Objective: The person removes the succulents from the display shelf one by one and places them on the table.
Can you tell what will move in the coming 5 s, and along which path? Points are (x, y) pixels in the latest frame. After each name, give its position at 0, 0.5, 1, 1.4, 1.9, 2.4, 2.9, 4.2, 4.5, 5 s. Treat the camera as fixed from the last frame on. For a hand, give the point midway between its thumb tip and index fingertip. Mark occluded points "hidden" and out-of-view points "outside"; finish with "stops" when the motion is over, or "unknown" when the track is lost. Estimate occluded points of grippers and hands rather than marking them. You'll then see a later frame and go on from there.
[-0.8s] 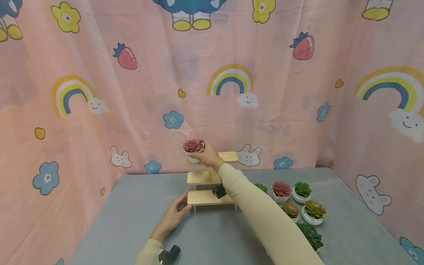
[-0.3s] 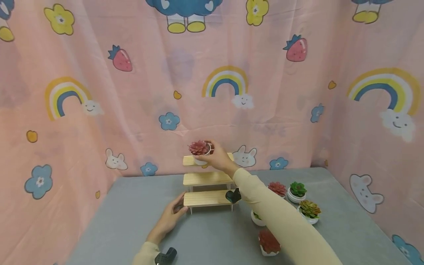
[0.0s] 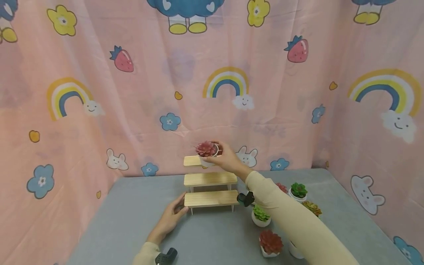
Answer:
red succulent in large round white pot: (207, 153) (221, 153) (237, 155) (256, 160) (279, 171) (294, 183) (308, 191) (330, 219) (333, 225) (333, 235)
right hand: (212, 149) (226, 150) (243, 151) (261, 156) (283, 166) (299, 177) (313, 185) (336, 212) (339, 220) (335, 228)

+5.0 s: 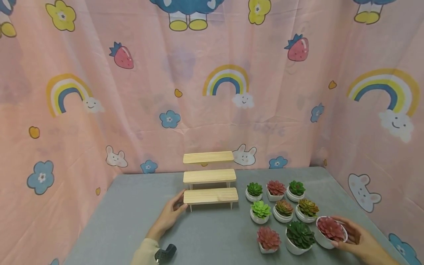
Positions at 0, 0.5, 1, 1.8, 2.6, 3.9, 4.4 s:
right hand: (332, 225) (333, 227) (332, 226) (344, 207) (321, 187) (279, 172) (260, 171)

